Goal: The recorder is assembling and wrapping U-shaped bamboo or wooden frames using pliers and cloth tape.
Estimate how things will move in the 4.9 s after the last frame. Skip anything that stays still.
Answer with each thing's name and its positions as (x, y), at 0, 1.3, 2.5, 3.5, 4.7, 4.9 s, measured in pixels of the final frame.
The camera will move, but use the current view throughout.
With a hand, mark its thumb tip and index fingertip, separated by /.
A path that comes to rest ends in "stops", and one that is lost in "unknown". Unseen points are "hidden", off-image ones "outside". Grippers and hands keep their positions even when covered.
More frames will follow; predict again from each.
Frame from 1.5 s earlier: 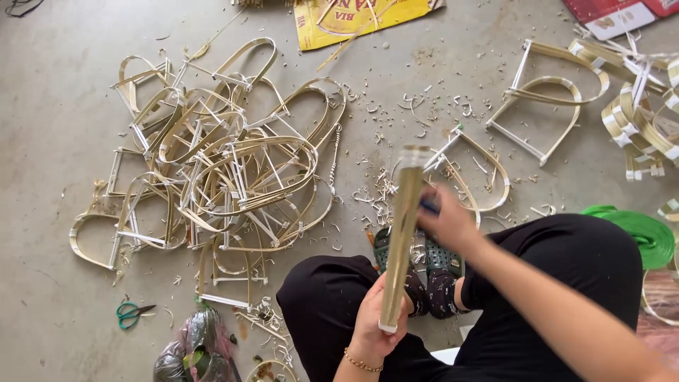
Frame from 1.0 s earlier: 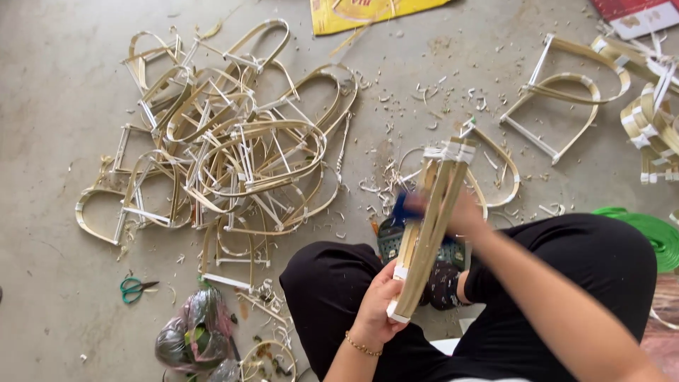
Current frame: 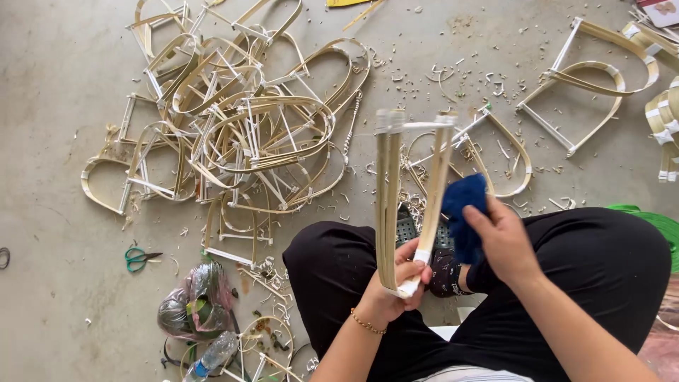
U-shaped bamboo frame: (412, 202) (418, 218) (365, 222) (450, 250) (288, 119) (288, 119)
U-shaped bamboo frame: (456, 175) (456, 175) (456, 175) (456, 175) (456, 183) (502, 134)
blue cloth: (465, 215) (451, 226) (652, 186) (622, 217) stops
left hand: (425, 265)/(436, 242) (416, 251)/(427, 251) (386, 242)/(398, 244) (390, 212)/(386, 200) (335, 197)/(321, 188) (338, 189)/(326, 180)
right hand: (460, 214)/(456, 205) (437, 218)/(438, 205) outside/(674, 171) (506, 253)/(504, 248) (478, 186)/(474, 187) (533, 165)/(521, 175)

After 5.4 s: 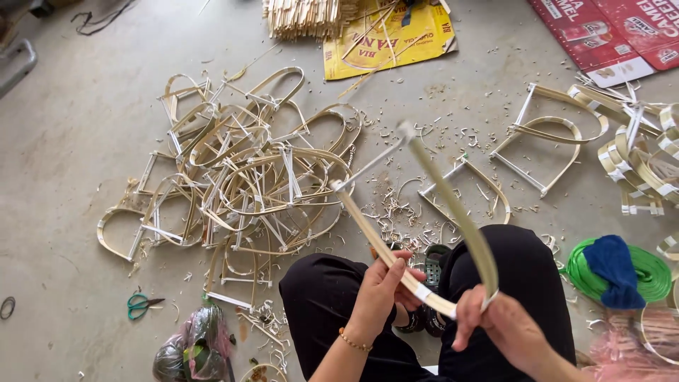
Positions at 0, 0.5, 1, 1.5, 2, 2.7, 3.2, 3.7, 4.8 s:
U-shaped bamboo frame: (419, 223) (449, 256) (420, 284) (415, 280) (433, 297) (448, 309) (424, 287) (422, 299) hidden
left hand: (398, 262)/(412, 253) (386, 270)/(389, 253) (401, 278)/(410, 273) (405, 281)/(414, 277) (391, 256)/(394, 240) (387, 242)/(391, 221) (439, 307)/(454, 270) (459, 347)/(465, 331) unknown
right hand: (501, 306)/(474, 325) (504, 317)/(492, 286) (476, 378)/(470, 333) (464, 369)/(459, 321) (483, 381)/(476, 340) outside/(486, 362) (586, 319)/(578, 294) (467, 322)/(442, 316) (499, 335)/(524, 318)

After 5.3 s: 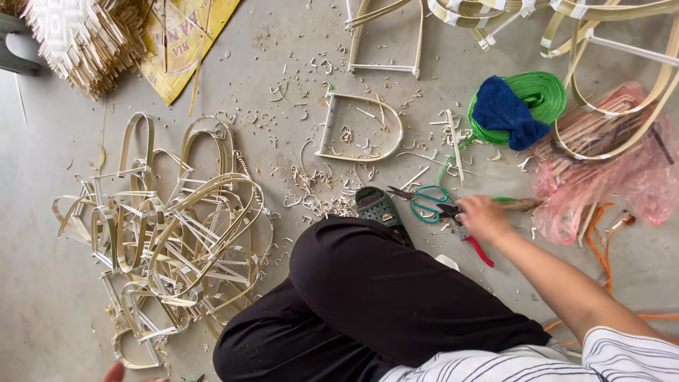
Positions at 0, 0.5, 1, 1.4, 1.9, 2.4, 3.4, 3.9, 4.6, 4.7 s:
U-shaped bamboo frame: hidden hidden outside outside outside outside outside outside (172, 341) (148, 321)
large teal-handled scissors: (423, 202) (414, 199) outside outside outside outside (393, 351) (391, 331) (452, 230) (459, 228)
right hand: (465, 215)/(462, 199) (431, 207)/(417, 188) (410, 368)/(390, 337) outside outside outside (381, 334)/(376, 322) (384, 334)/(377, 318) (451, 234)/(460, 216) (469, 234)/(472, 221)

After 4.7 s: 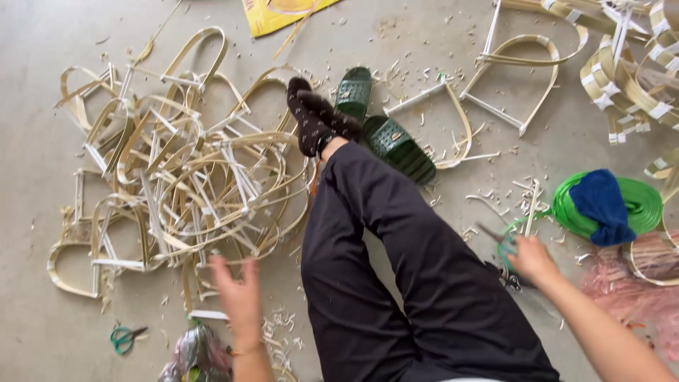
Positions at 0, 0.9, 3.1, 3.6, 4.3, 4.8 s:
U-shaped bamboo frame: (433, 125) (471, 138) (409, 294) (412, 323) (413, 358) (464, 325)
large teal-handled scissors: (503, 245) (513, 261) stops
left hand: (256, 260)/(217, 257) (342, 249)/(320, 235) unknown
right hand: (507, 254)/(513, 245) (474, 178)/(470, 178) (464, 263)/(450, 243) (471, 282)/(456, 255) (482, 357)/(469, 317) (484, 269)/(465, 253)

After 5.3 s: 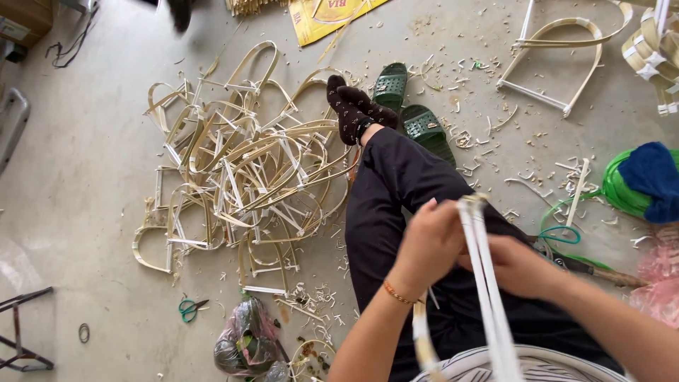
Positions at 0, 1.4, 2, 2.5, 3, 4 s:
U-shaped bamboo frame: (467, 297) (424, 333) (422, 336) (424, 326) (428, 287) (421, 316)
left hand: (463, 227)/(468, 211) (487, 355)/(475, 349) (485, 355)/(472, 346) (474, 365)/(462, 347) (391, 252)/(396, 231) (454, 278)/(462, 265)
right hand: (474, 262)/(461, 255) (505, 362)/(511, 369) (495, 352)/(498, 368) (487, 353)/(491, 366) (536, 296)/(554, 273) (541, 311)/(571, 287)

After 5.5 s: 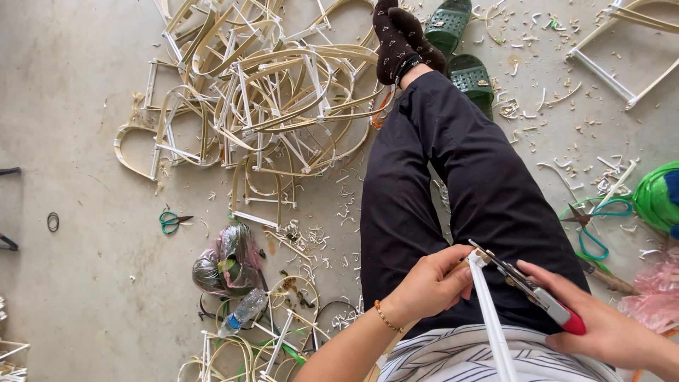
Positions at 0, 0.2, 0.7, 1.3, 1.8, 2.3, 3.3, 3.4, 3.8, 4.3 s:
U-shaped bamboo frame: (462, 324) (461, 325) (440, 246) (430, 228) (493, 181) (509, 207) (465, 178) (477, 181) (505, 196) (493, 198)
blue cloth: (673, 196) (673, 196) (673, 196) outside (450, 228) (468, 193) (507, 191) (504, 196) (495, 139) (471, 174)
red-handled pruning shears: (528, 288) (519, 282) (587, 220) (535, 263) hidden hidden hidden hidden hidden hidden
left hand: (474, 272)/(486, 262) (473, 267)/(483, 258) (425, 173)/(424, 157) (384, 248)/(373, 228) (447, 228)/(452, 212) (452, 259)/(463, 236) (452, 248)/(457, 238) (448, 241)/(454, 229) (458, 255)/(471, 228) (454, 258)/(467, 235)
right hand: (550, 344)/(520, 269) (531, 329)/(507, 274) (566, 256)/(577, 226) outside (472, 216)/(468, 208) (471, 190)/(480, 174) (500, 188)/(498, 174) (502, 195)/(493, 183) (488, 160)/(499, 162) (475, 171)/(495, 161)

